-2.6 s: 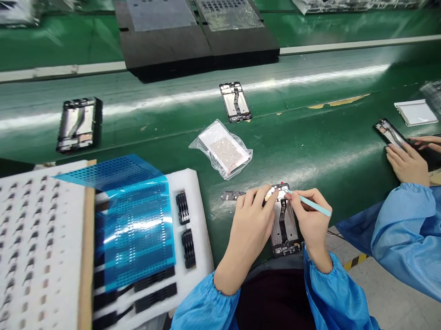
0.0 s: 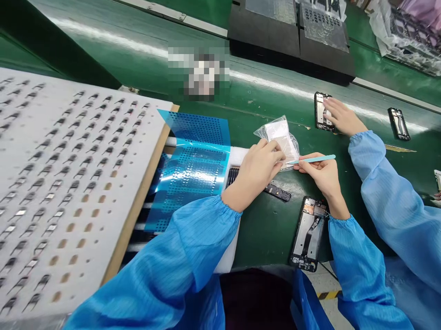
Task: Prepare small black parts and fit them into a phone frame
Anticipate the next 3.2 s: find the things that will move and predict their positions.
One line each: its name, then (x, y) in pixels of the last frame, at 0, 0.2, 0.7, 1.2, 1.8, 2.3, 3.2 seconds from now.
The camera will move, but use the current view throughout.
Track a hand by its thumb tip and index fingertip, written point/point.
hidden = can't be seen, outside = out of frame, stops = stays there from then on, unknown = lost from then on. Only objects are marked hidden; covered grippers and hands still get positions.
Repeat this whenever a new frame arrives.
light blue tweezers: (314, 159) (314, 160) (344, 175) (351, 212) (350, 213) (350, 211) (347, 216)
tiny adhesive pad: hidden hidden (311, 171) (323, 202) (324, 204) stops
left hand: (280, 162)/(282, 162) (281, 162)/(283, 162) (282, 159)/(284, 159) (306, 209)/(313, 208) (305, 207)/(316, 207) (307, 208)/(319, 206) (305, 209)/(317, 203)
right hand: (294, 162)/(299, 161) (314, 117)/(318, 112) (327, 172)/(327, 173) (335, 205)/(335, 206) (335, 206)/(333, 207) (336, 205)/(332, 206) (331, 210)/(328, 210)

